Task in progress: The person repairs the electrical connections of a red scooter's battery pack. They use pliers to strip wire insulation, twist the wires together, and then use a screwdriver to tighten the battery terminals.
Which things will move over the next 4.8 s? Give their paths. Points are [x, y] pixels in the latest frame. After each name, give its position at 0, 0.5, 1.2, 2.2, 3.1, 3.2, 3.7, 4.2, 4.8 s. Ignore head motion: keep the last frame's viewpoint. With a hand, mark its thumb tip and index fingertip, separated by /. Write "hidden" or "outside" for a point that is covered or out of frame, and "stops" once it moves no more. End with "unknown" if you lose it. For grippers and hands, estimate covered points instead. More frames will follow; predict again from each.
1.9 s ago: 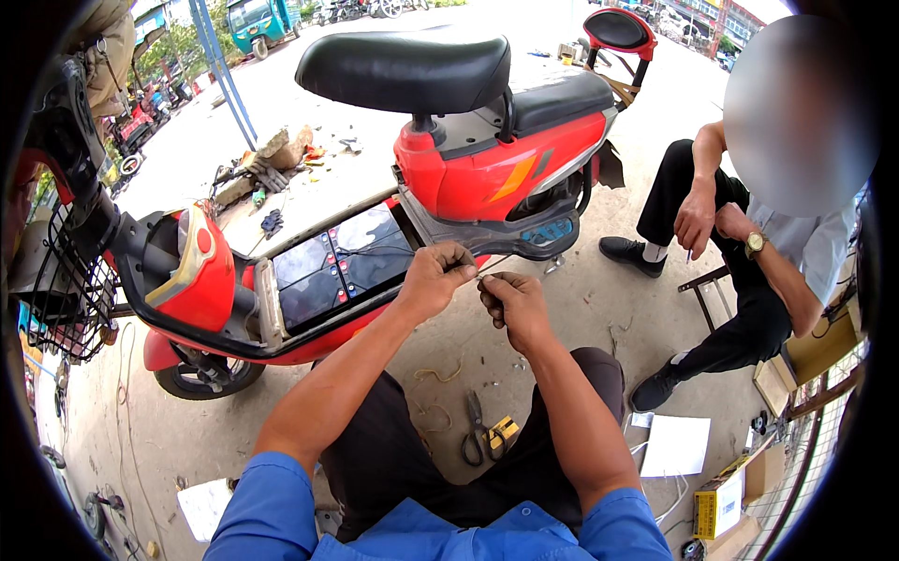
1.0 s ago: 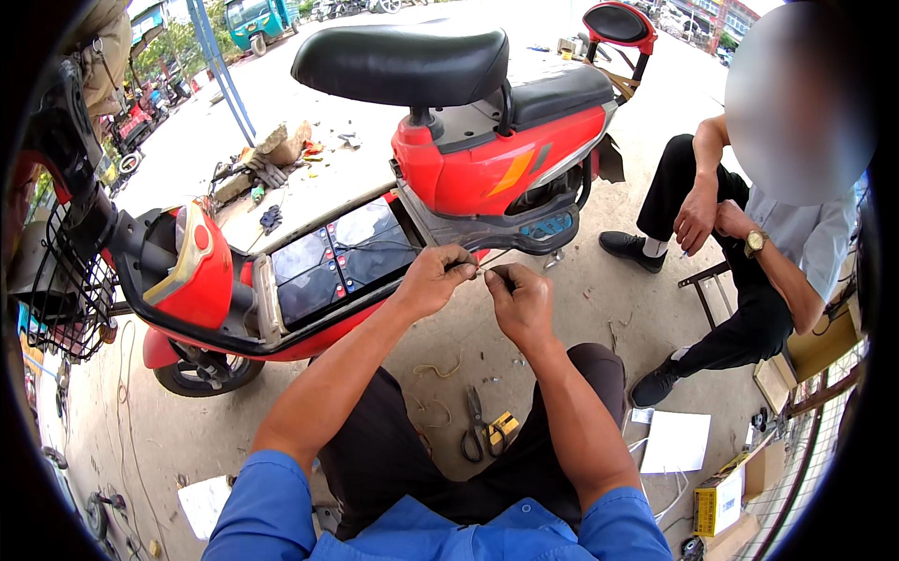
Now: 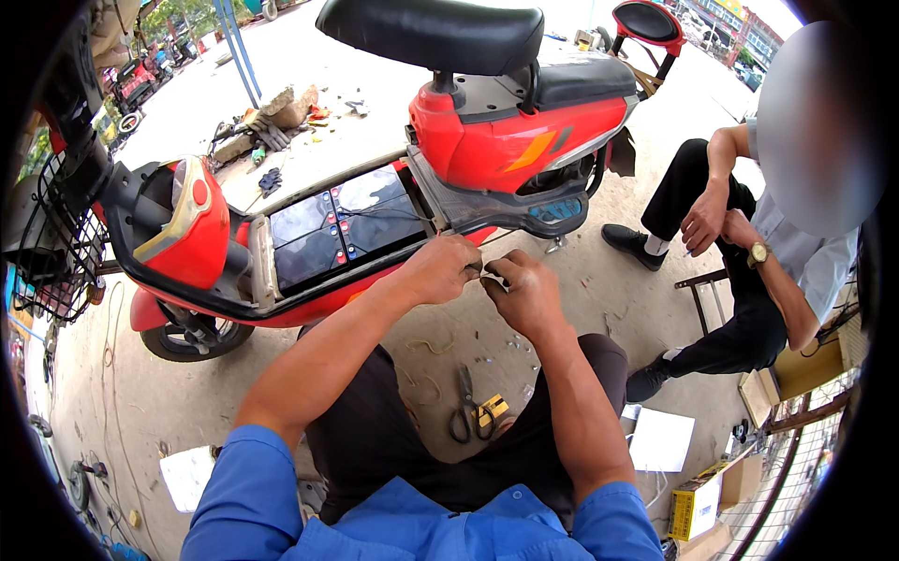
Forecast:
red battery wire: [480, 272] [483, 264] [485, 262] [485, 260] [480, 253] [481, 256] [482, 261] [474, 250] [469, 244]
left hand: [472, 277]/[473, 270] [478, 266]/[475, 260] [478, 264]/[475, 257] [476, 260]/[475, 256] [475, 258]/[474, 254] [474, 259]/[474, 254] [475, 263]/[476, 259] [464, 254]/[467, 250] [469, 250]/[467, 246]
right hand: [488, 283]/[492, 274] [496, 265]/[486, 278] [494, 260]/[487, 272] [502, 259]/[498, 275] [524, 247]/[523, 259] [514, 256]/[516, 253] [491, 268]/[495, 269] [474, 287]/[496, 278] [298, 484]/[298, 473]

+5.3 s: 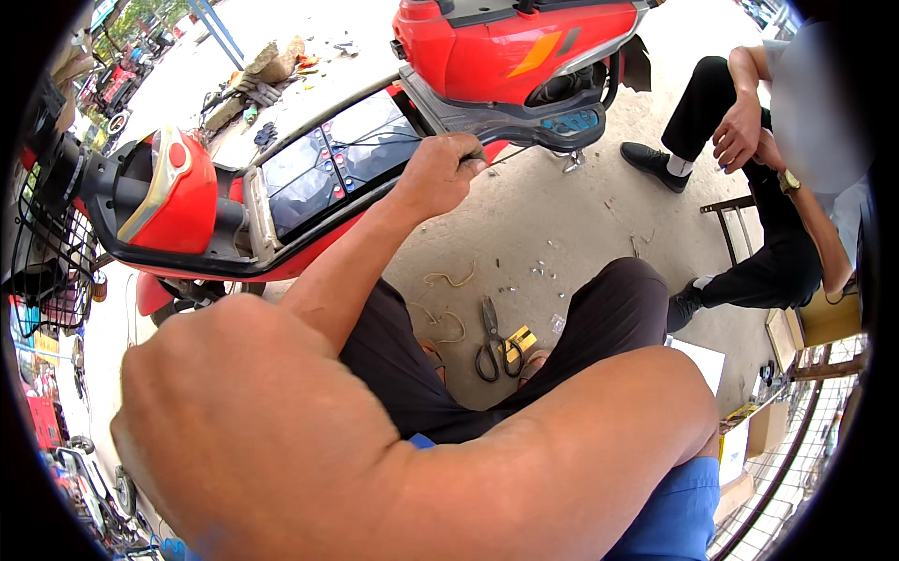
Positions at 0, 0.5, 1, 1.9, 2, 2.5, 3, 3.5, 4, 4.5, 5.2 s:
right hand: [328, 442]/[334, 428] [340, 441]/[353, 429] [330, 438]/[347, 423] [540, 127]/[553, 131] [542, 154]/[551, 139] [505, 172]/[505, 181] [515, 169]/[516, 164] [501, 174]/[504, 174] [518, 164]/[518, 160] [501, 166]/[506, 161] [519, 147]/[512, 158]

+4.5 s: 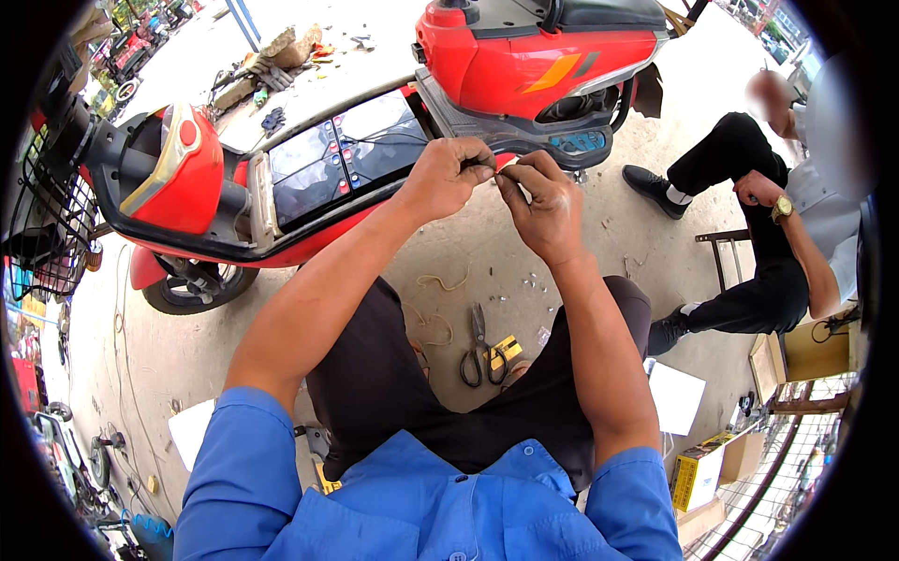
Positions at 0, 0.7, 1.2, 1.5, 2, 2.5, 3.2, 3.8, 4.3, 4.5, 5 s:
small metal terminal connector: hidden hidden hidden hidden hidden [492, 229] [519, 175] [517, 177] stops
left hand: [484, 173]/[486, 169] [488, 164]/[487, 163] [490, 160]/[489, 161] [492, 162]/[492, 163] [490, 165]/[489, 165] [488, 166]/[488, 167] [488, 170]/[486, 170] [501, 176]/[497, 174] stops
right hand: [501, 180]/[507, 176] [520, 162]/[513, 172] [505, 291]/[506, 289] [501, 296]/[502, 294] [498, 299]/[497, 295] [490, 235]/[491, 236] [523, 176]/[521, 178] [522, 178]/[520, 178] stops

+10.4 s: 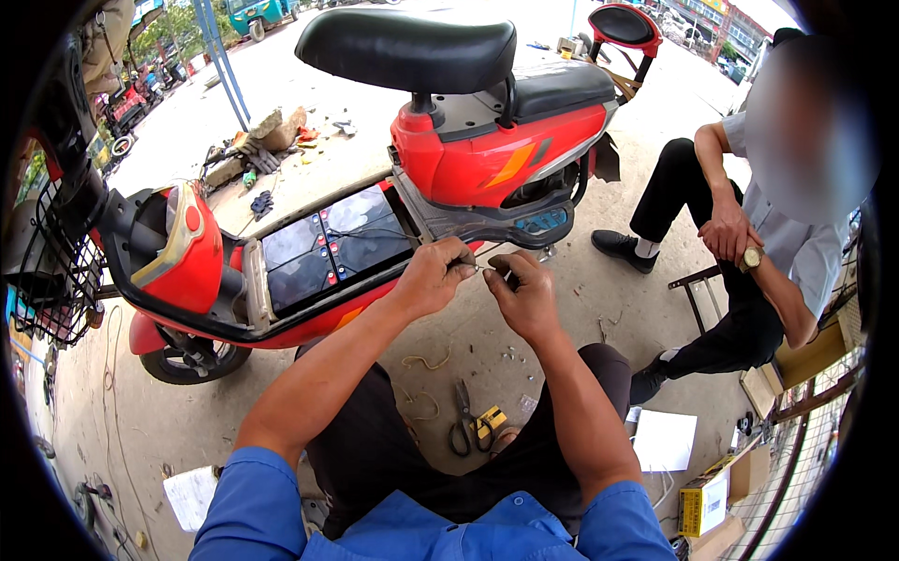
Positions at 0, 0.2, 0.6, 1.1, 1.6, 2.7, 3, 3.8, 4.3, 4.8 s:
red battery wire: [472, 266] [472, 267] [474, 275] [473, 268] [472, 270] [476, 272] [476, 273] [439, 236] [428, 228] [451, 264]
small metal terminal connector: [482, 269] [480, 270] [481, 277] [481, 272] [480, 275] [483, 276] [483, 276] [450, 239] [437, 229] [458, 268]
left hand: [470, 270]/[466, 263] [471, 271]/[467, 262] [472, 275]/[471, 269] [471, 273]/[468, 265] [472, 276]/[470, 268] [473, 277]/[473, 269] [475, 277]/[473, 269] [441, 242]/[444, 238] [425, 229]/[429, 223] [448, 265]/[454, 261]
right hand: [490, 273]/[494, 265] [489, 272]/[492, 266] [487, 273]/[483, 284] [492, 274]/[492, 264] [485, 275]/[489, 275] [487, 271]/[489, 279] [488, 273]/[489, 279] [482, 270]/[482, 283] [510, 259]/[508, 271] [460, 273]/[464, 273]

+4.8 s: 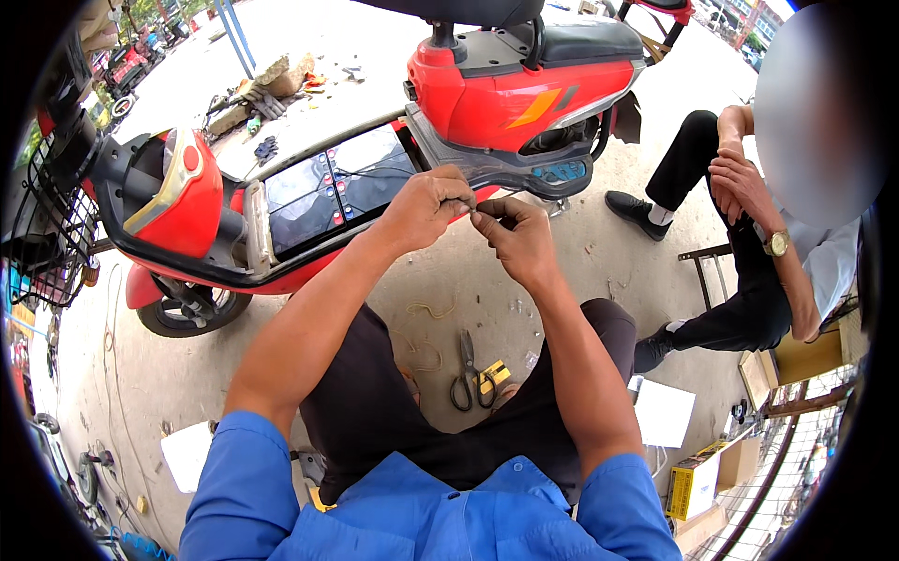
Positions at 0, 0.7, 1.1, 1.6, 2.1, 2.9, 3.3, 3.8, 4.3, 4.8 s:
red battery wire: [465, 206] [450, 216] [411, 213] [381, 192] [357, 179] [380, 186] [386, 166] [381, 175] stops
left hand: [461, 207]/[468, 203] [453, 227]/[444, 227] [409, 232]/[403, 230] [347, 206]/[344, 203] [320, 186]/[318, 185] [334, 180]/[335, 176] [342, 154]/[340, 153] [334, 189]/[335, 185] stops
right hand: [474, 215]/[477, 216] [457, 213]/[457, 227] [422, 225]/[420, 239] [603, 227]/[592, 228] [580, 401]/[581, 404] [548, 396]/[551, 393] [551, 392]/[555, 391] stops

